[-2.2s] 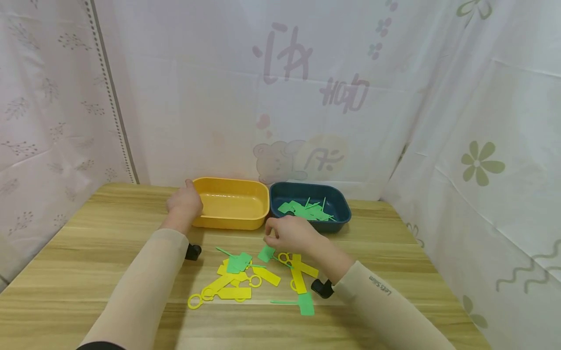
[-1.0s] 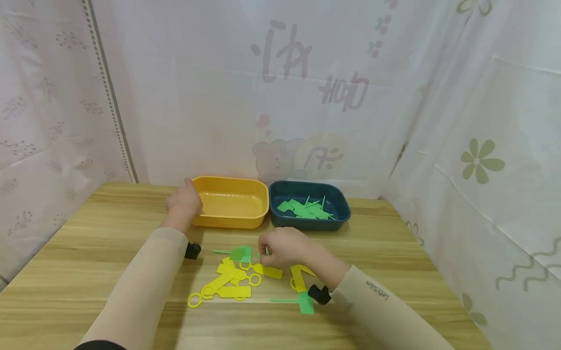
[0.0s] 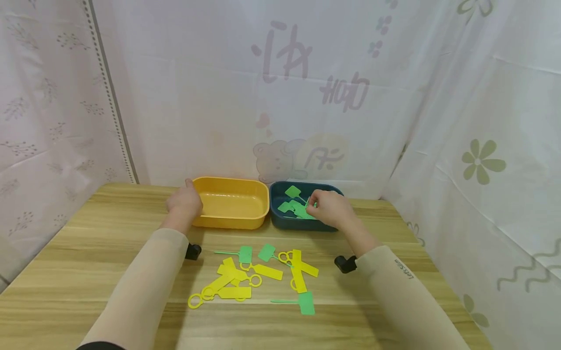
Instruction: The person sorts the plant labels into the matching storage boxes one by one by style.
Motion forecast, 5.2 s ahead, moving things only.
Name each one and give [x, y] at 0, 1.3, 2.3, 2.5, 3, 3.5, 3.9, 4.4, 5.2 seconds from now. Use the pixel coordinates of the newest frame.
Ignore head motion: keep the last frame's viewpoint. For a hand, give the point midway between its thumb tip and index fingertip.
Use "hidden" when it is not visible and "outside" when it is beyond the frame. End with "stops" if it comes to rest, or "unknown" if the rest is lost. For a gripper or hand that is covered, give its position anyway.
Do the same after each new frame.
green T-shaped plant label: [305, 303] [305, 303] [305, 303] [308, 308] [311, 307] [296, 305] [276, 252] [308, 206] hidden
right hand: [321, 208] [304, 228] [286, 302] [286, 303] [287, 307] [286, 295] [293, 240] [318, 190] [310, 202]

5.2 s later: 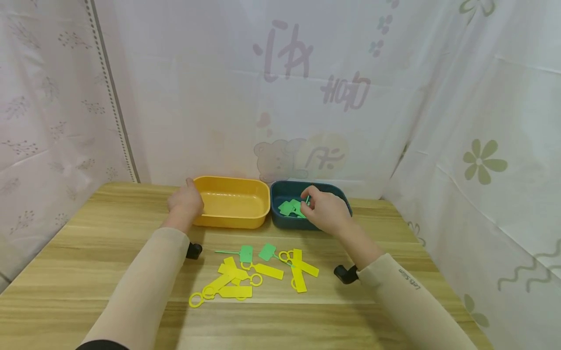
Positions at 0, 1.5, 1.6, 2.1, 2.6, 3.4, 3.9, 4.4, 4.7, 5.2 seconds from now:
green T-shaped plant label: [245, 253] [244, 254] [244, 254] [244, 248] [254, 239] [302, 200] hidden hidden hidden hidden
right hand: [311, 202] [257, 259] [257, 260] [261, 254] [270, 237] [319, 201] [320, 204] [289, 235] [285, 254] [288, 260]

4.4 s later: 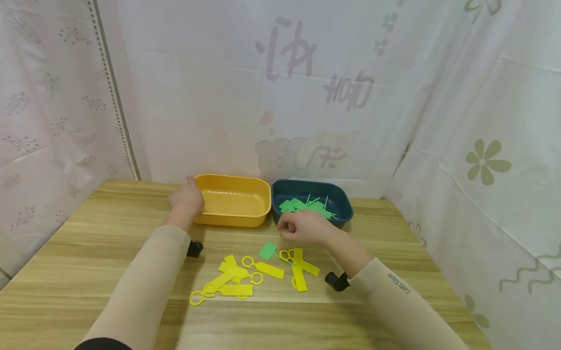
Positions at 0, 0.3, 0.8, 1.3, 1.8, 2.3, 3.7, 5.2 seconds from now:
green T-shaped plant label: [268, 250] [268, 250] [268, 252] [264, 256] [265, 256] [264, 256] [295, 188] hidden
right hand: [291, 234] [286, 253] [290, 259] [286, 259] [298, 263] [298, 263] [322, 206] [333, 202]

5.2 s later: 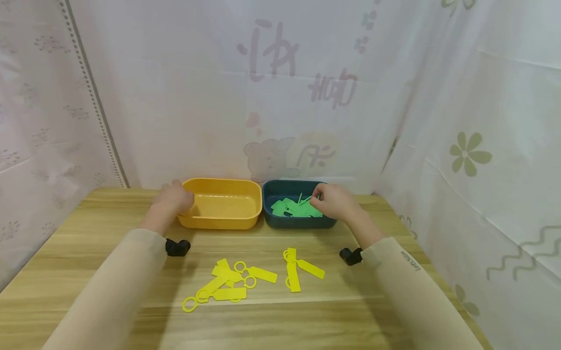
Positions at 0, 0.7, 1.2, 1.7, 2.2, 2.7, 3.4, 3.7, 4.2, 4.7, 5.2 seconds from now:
left hand: [192, 187] [237, 189] [248, 225] [249, 230] [249, 233] [247, 241] [264, 256] [290, 260] [304, 261] [298, 262] [299, 253]
right hand: [323, 200] [349, 192] [347, 206] stops

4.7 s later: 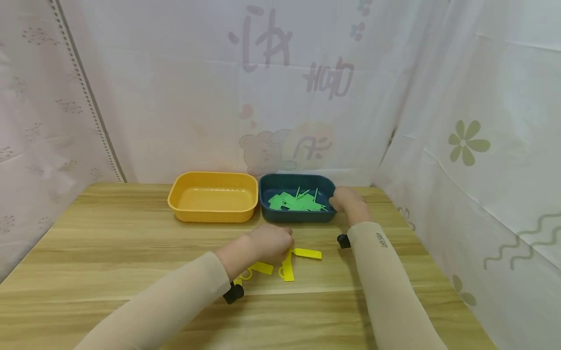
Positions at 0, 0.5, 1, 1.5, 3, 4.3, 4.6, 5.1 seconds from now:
yellow ring plant label: [305, 253] [305, 250] [291, 225] [245, 187] hidden [222, 205] stops
yellow ring plant label: [288, 268] [288, 268] [288, 268] [288, 268] [288, 268] [288, 268] [285, 268] [269, 265]
left hand: [295, 254] [296, 246] [279, 226] [235, 194] [253, 203] [297, 249] [298, 247] [297, 243]

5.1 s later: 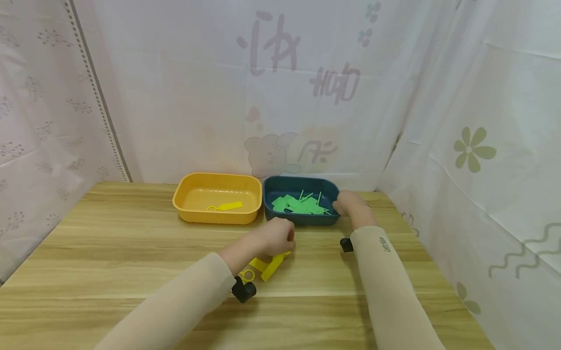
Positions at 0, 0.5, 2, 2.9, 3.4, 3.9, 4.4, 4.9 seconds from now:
yellow ring plant label: [273, 266] [271, 240] [225, 201] stops
yellow ring plant label: [226, 286] [226, 286] [226, 286] [226, 286] [226, 286] [231, 286] [232, 273] [238, 245]
left hand: [301, 246] [297, 226] [226, 171] [231, 256] [229, 285] [230, 286] [229, 280] [234, 250]

